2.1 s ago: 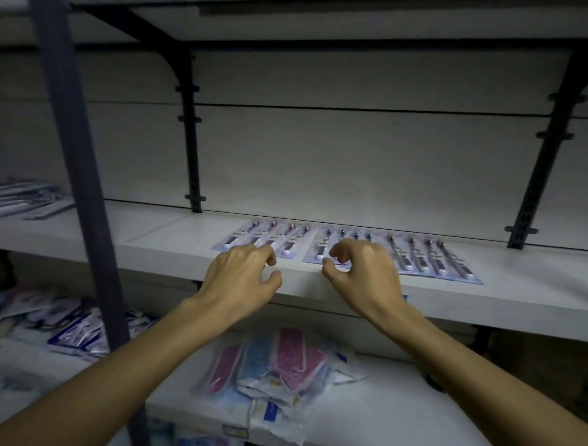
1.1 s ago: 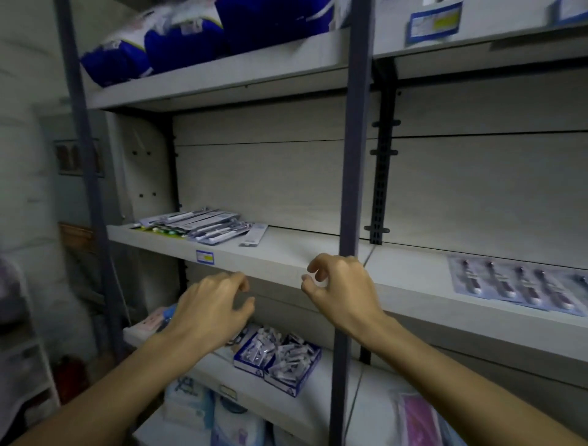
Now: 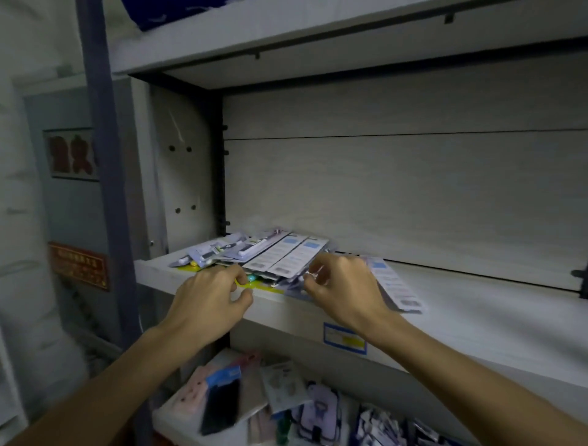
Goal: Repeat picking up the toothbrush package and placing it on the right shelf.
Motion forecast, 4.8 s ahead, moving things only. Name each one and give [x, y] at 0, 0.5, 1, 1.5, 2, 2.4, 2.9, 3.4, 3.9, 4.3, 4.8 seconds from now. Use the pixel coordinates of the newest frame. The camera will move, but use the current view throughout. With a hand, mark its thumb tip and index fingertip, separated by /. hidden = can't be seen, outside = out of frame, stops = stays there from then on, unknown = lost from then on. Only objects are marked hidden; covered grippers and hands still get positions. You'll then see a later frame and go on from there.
pink toothbrush package: [260, 246] [260, 246] [260, 246] [264, 241] [263, 241] [258, 241] [257, 230] [296, 243] [400, 277] outside outside
green toothbrush package: hidden hidden hidden hidden [296, 259] [291, 257] [308, 241] [317, 260] [477, 306] outside hidden
green toothbrush package: [300, 257] [300, 257] [300, 257] [291, 252] [269, 253] [269, 253] [269, 253] [269, 253] [269, 253] hidden hidden
left hand: [251, 284]/[247, 275] [213, 267]/[214, 262] [239, 247]/[239, 243] [253, 241]/[249, 237] [252, 243]/[243, 242] [241, 240]/[231, 244] [228, 237]/[228, 239] [252, 268]/[251, 257] [351, 335]/[338, 308] outside unknown
right hand: [308, 271]/[309, 270] [259, 266]/[268, 265] [274, 258]/[289, 248] [262, 264]/[286, 252] [298, 250]/[307, 266] [282, 255]/[305, 264] [310, 249]/[314, 261] [312, 288]/[323, 294] [444, 378]/[479, 379] outside unknown

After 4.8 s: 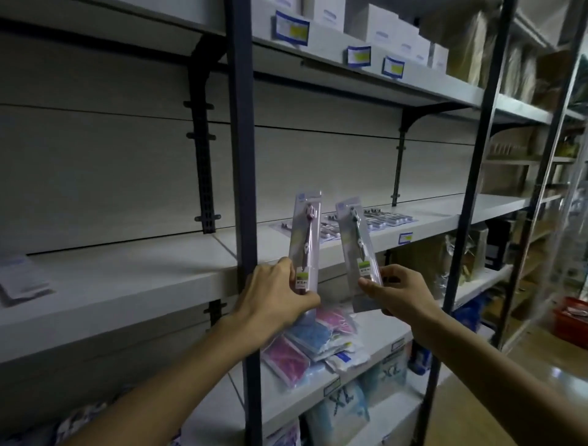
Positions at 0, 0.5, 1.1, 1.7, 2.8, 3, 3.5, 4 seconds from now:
pink toothbrush package: [305, 250] [297, 225] [263, 231] [260, 246] [226, 247] stops
green toothbrush package: [358, 253] [363, 210] [369, 191] [361, 195] [457, 201] [470, 203] [459, 200] [441, 193]
left hand: [316, 293]/[295, 284] [322, 237]/[308, 234] [307, 228]/[302, 230] [302, 226]/[294, 230] [418, 214]/[408, 213] [432, 218]/[423, 215] [421, 215]/[413, 215] [408, 201]/[401, 201]
right hand: [357, 281]/[368, 275] [362, 228]/[366, 226] [360, 209]/[363, 207] [354, 213]/[355, 211] [458, 219]/[456, 215] [472, 220]/[468, 217] [460, 217]/[456, 215] [438, 202]/[438, 200]

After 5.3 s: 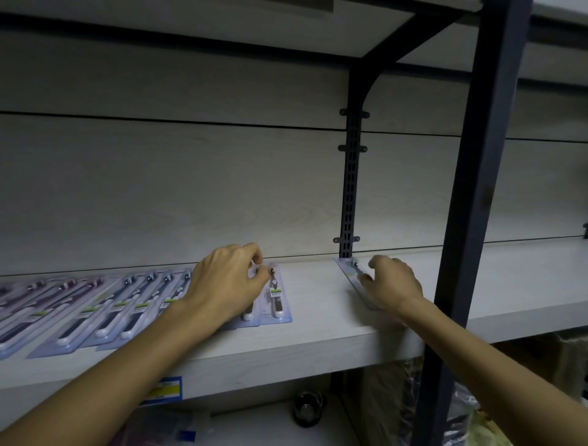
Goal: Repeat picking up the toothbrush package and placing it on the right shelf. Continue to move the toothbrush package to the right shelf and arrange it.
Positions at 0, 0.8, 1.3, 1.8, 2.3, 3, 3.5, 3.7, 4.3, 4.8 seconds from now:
green toothbrush package: [360, 279] [353, 292] stops
left hand: [266, 258]/[260, 255] outside unknown
right hand: [361, 269]/[371, 272] [91, 321]/[104, 296] outside unknown

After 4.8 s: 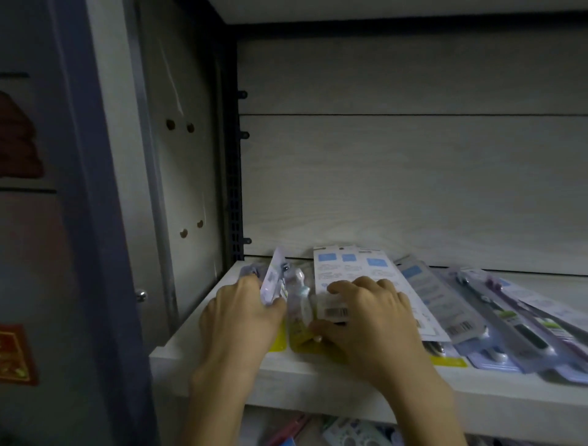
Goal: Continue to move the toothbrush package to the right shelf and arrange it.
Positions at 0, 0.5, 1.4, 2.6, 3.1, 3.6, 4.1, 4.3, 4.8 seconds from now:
green toothbrush package: [273, 278] [266, 266] [368, 329] hidden hidden hidden hidden hidden outside
green toothbrush package: [353, 274] [364, 269] [492, 318] hidden hidden hidden hidden hidden outside
left hand: [281, 292]/[265, 289] [266, 279]/[263, 283] [377, 390]/[355, 377] unknown
right hand: [306, 313]/[324, 279] [396, 280]/[391, 290] outside/[486, 411] unknown

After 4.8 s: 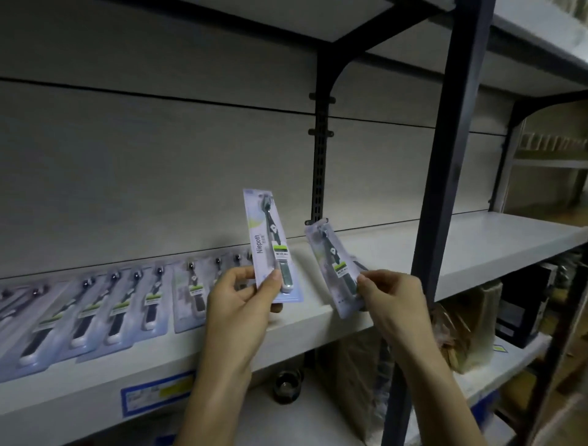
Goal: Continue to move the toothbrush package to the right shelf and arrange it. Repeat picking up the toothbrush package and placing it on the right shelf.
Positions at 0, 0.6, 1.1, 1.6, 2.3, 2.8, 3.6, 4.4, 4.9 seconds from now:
green toothbrush package: [272, 246] [324, 224] [335, 234] [344, 249] [354, 252] [354, 252] hidden hidden hidden
green toothbrush package: [334, 268] [341, 257] [342, 259] [342, 259] [342, 259] [342, 259] hidden hidden hidden
left hand: [278, 267]/[268, 269] [312, 244]/[301, 247] [320, 253]/[312, 256] [331, 260]/[318, 265] [338, 254]/[314, 248] [280, 285]/[262, 270] unknown
right hand: [357, 275]/[349, 279] [362, 255]/[357, 263] [365, 244]/[360, 237] [362, 248]/[355, 244] [364, 244]/[357, 235] [323, 273]/[314, 256] unknown

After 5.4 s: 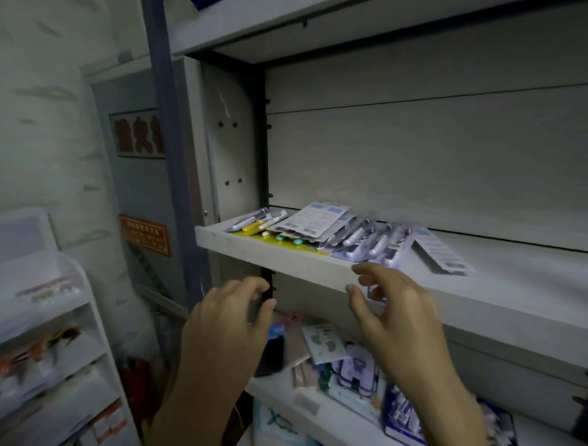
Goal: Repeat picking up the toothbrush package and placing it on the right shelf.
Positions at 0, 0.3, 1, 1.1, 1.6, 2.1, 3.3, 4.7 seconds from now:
green toothbrush package: [303, 219] [303, 219] [296, 209] [296, 211] [282, 201] [286, 210] [312, 214] hidden
green toothbrush package: [323, 222] [323, 222] [316, 216] [318, 215] [334, 220] [334, 221] [361, 238] hidden
left hand: [274, 298]/[269, 283] [263, 254]/[262, 244] [290, 218]/[295, 209] [292, 222]/[296, 213] [279, 206]/[284, 186] [281, 205]/[276, 212] [287, 229]/[295, 226] unknown
right hand: [347, 288]/[347, 264] [317, 245]/[320, 230] [289, 224]/[302, 210] [293, 219]/[303, 209] [325, 220]/[319, 223] [316, 217]/[326, 216] [324, 253]/[335, 253] unknown

